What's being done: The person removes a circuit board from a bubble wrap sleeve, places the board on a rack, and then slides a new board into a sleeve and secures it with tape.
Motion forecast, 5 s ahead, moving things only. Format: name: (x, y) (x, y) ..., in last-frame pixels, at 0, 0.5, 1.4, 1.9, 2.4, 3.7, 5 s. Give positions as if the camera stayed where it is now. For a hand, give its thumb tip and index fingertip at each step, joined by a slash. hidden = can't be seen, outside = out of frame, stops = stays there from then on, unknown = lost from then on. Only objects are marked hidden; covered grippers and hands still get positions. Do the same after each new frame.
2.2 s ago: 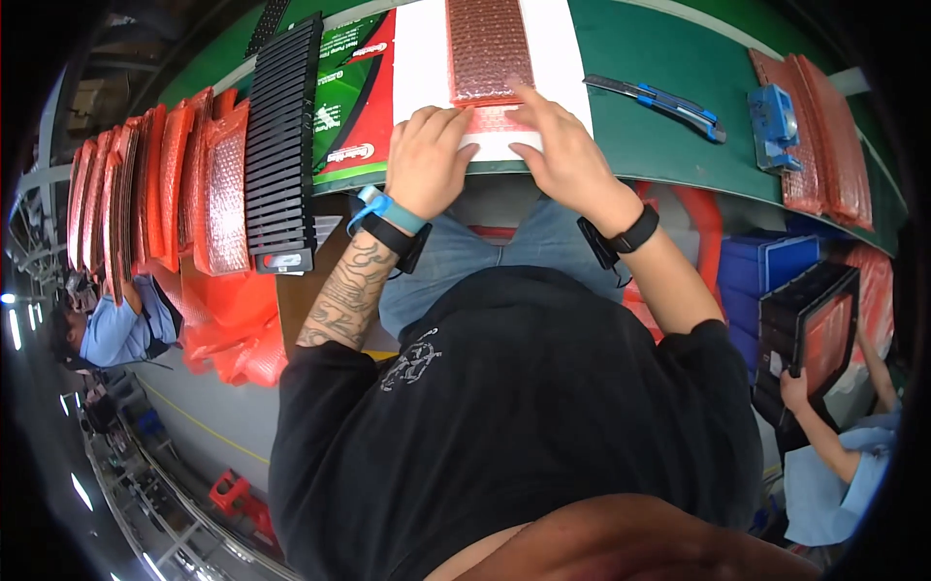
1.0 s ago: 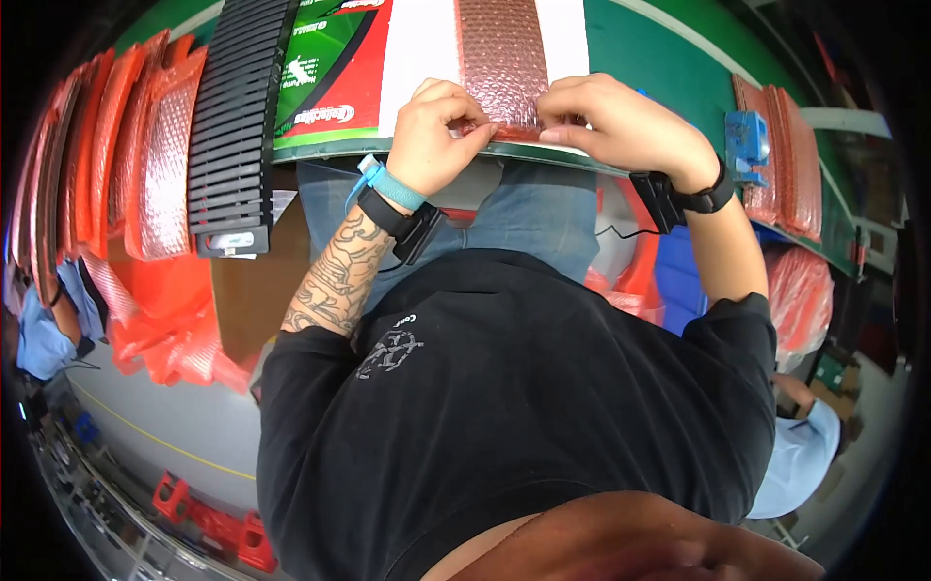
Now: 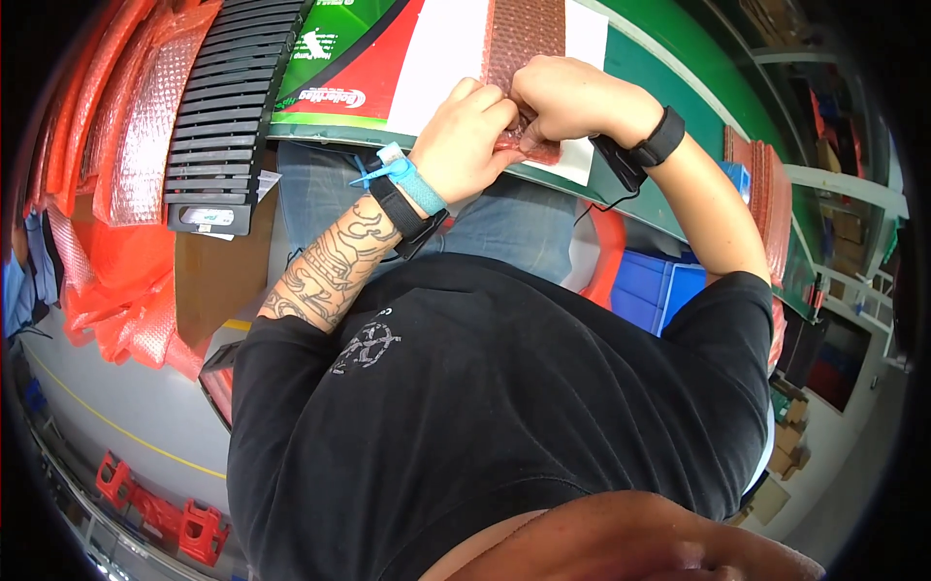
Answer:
red bubble-wrapped board package: (525, 61) (519, 67) (633, 88) (777, 226) hidden hidden hidden
long red bubble wrap strip: hidden hidden (583, 300) (583, 300) (583, 300) (556, 245) (372, 81)
blue and black utility knife: (658, 158) (658, 158) (658, 158) (658, 158) (658, 158) (658, 158) (629, 125)
left hand: (516, 154)/(512, 125) (503, 153)/(504, 122) (577, 118)/(566, 77) (522, 59)/(512, 28) (473, 109)/(464, 100) (626, 242)/(623, 260) (460, 110)/(458, 36)
right hand: (530, 130)/(541, 111) (533, 104)/(557, 83) (650, 125)/(652, 109) (788, 263)/(790, 254) unknown

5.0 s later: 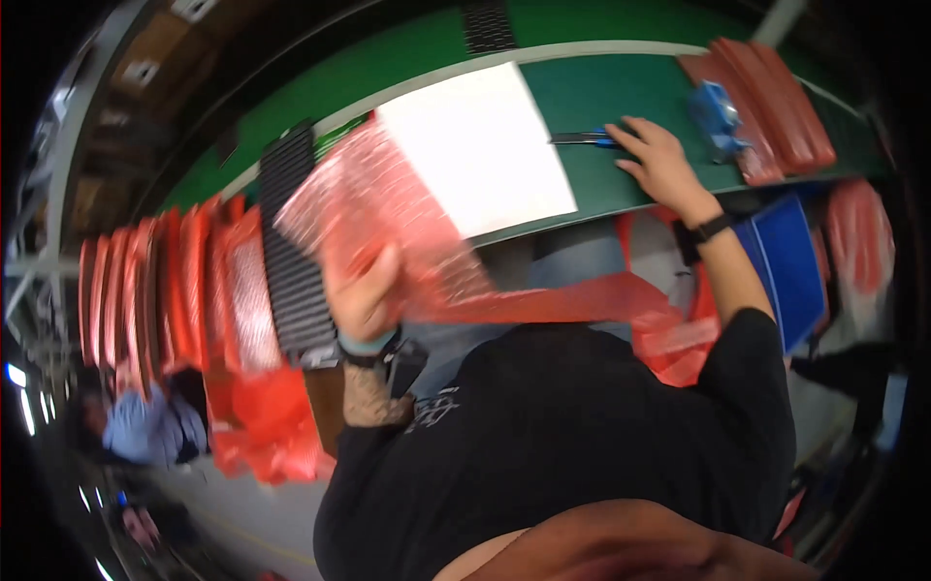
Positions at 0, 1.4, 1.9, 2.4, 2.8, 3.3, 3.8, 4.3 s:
long red bubble wrap strip: (386, 225) (452, 152) (493, 143) (460, 191) (507, 242) (541, 247) stops
black circuit board: (487, 26) (553, 16) (563, 8) (563, 97) (485, 150) (439, 152) stops
blue and black utility knife: (599, 139) hidden hidden (668, 113) stops
left hand: (403, 236)/(380, 188) (441, 156)/(438, 135) (459, 147)/(470, 155) (421, 177)/(446, 166) (480, 212)/(492, 198) (481, 223)/(501, 207) (481, 227)/(499, 210) (475, 226)/(495, 217)
right hand: (636, 161)/(622, 125) (546, 17)/(561, 17) (596, 1)/(583, 4) (612, 100)/(590, 91) (511, 140)/(497, 136) (465, 150)/(467, 114) (473, 160)/(474, 124) (476, 163)/(477, 127)

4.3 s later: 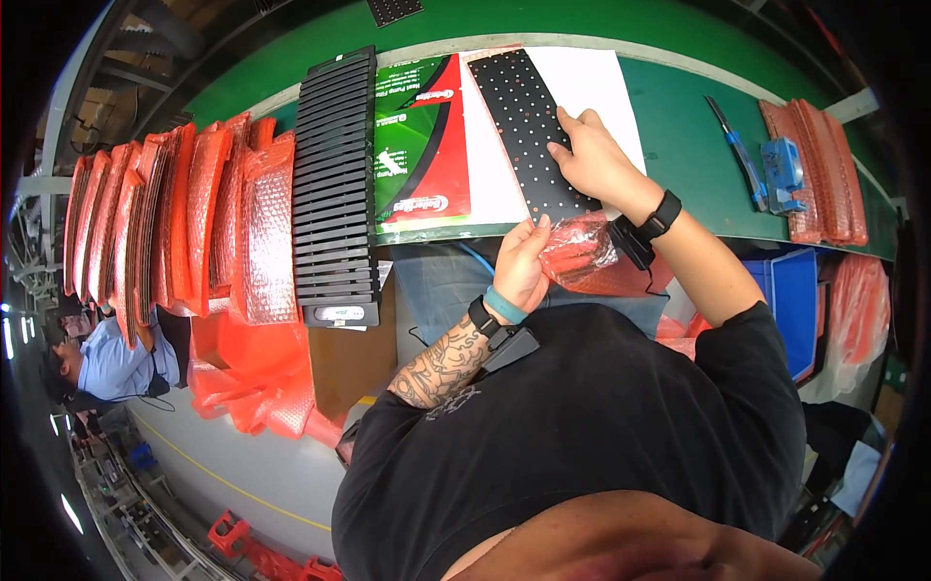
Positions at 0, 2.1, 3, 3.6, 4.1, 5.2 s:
long red bubble wrap strip: (576, 247) (686, 251) (553, 154) (591, 236) (588, 231) (587, 243)
black circuit board: (532, 135) (787, 141) (643, 107) (557, 126) (552, 122) (546, 136)
left hand: (544, 217)/(565, 211) (685, 153)/(756, 191) (561, 212)/(563, 204) (567, 216)/(573, 205) (540, 206)/(559, 199) (541, 203)/(560, 213)

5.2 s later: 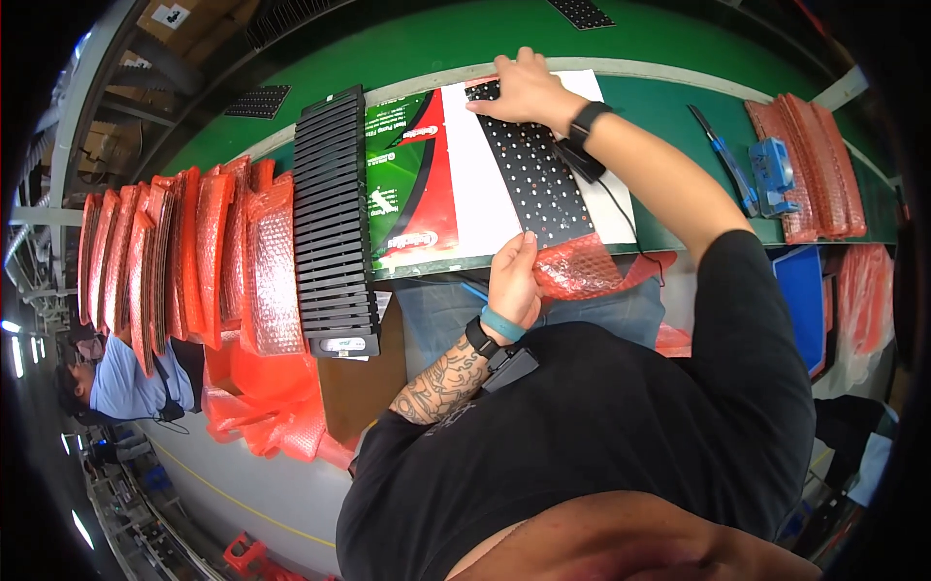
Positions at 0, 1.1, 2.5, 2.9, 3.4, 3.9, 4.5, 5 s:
long red bubble wrap strip: (576, 266) (581, 267) (597, 133) (597, 185) (557, 196) (550, 166) (525, 172) (525, 169)
black circuit board: (531, 164) (547, 156) (610, 72) (588, 154) (554, 184) (548, 155) (521, 164) (522, 158)
black circuit board: (582, 12) (582, 12) (582, 12) (582, 12) (582, 12) (672, 30) (699, 40) (591, 61)
left hand: (529, 231)/(548, 239) (532, 233)/(554, 232) (586, 117)/(602, 98) (555, 155)/(597, 143) (545, 210)/(578, 204) (541, 203)/(552, 196) (523, 210)/(523, 197) (509, 193)/(521, 180)
right hand: (482, 108)/(498, 68) (518, 86)/(510, 73) unknown

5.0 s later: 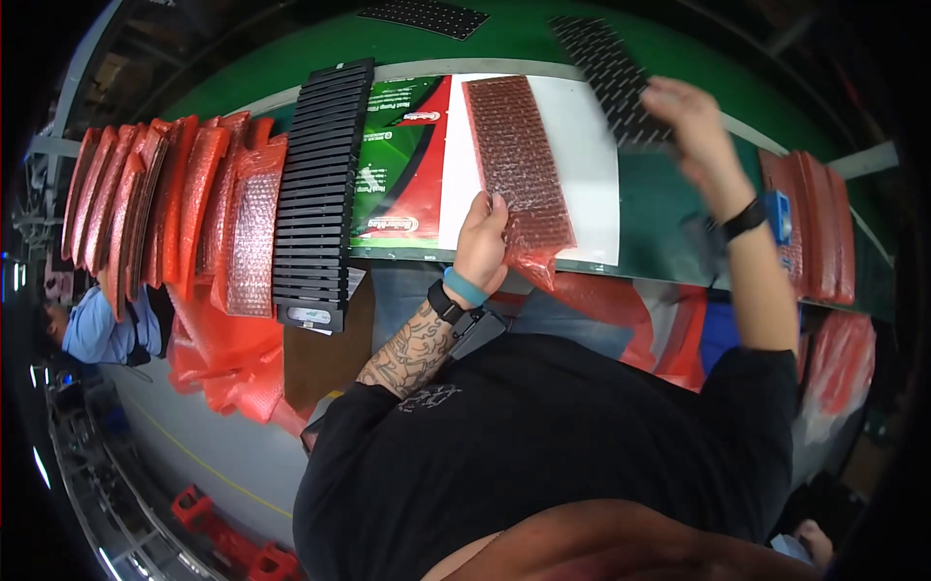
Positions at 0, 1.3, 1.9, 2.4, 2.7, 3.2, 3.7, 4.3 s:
long red bubble wrap strip: (519, 174) (564, 301) (633, 152) (603, 204) (571, 211) (567, 211) (562, 195) (558, 165)
black circuit board: (611, 80) (551, 214) (655, 51) (587, 242) (561, 312) (579, 279) (605, 197) (504, 178)
left hand: (498, 196)/(513, 184) (549, 240)/(539, 194) (617, 107)/(626, 87) (591, 173)/(623, 168) (550, 215)/(597, 217) (536, 220)/(578, 222) (559, 241)/(574, 233) (555, 202)/(568, 217)
right hand: (650, 90)/(644, 84) (562, 72)/(551, 48) unknown

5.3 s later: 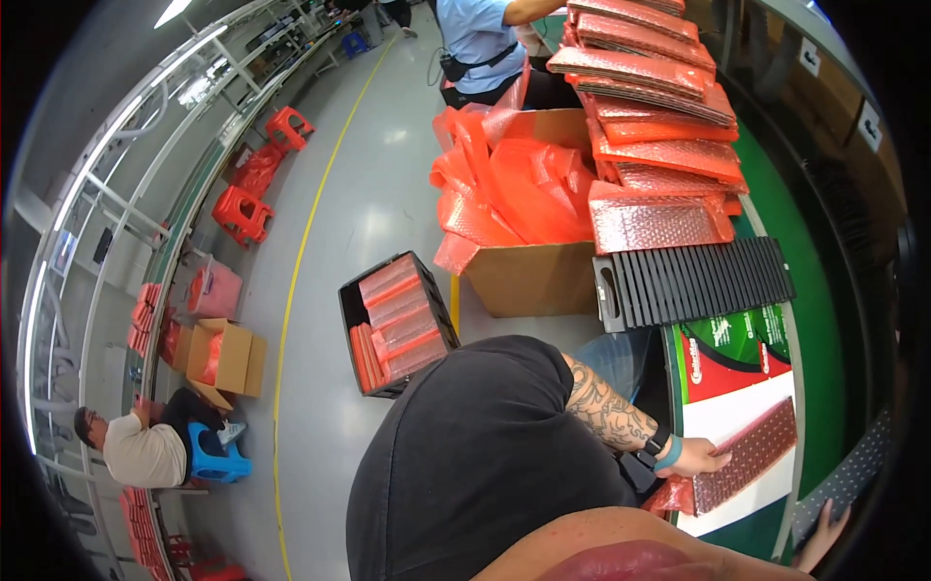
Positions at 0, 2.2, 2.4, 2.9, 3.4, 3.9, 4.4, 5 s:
long red bubble wrap strip: (742, 458) (691, 514) (687, 512) (834, 470) (740, 487) (743, 464) (736, 444) (686, 416)
black circuit board: (848, 479) (808, 512) (799, 504) (783, 497) (767, 489) (774, 477) (787, 443) (809, 337)
black circuit board: hidden (741, 134) (741, 134) (741, 134) (741, 134) (741, 134) (741, 134) (759, 181)
left hand: (729, 458)/(718, 469) (713, 516)/(743, 494) (711, 516)/(732, 497) (823, 475)/(829, 484) (744, 474)/(750, 501) (730, 447)/(729, 481) (718, 444)/(715, 457) (692, 406)/(698, 408)

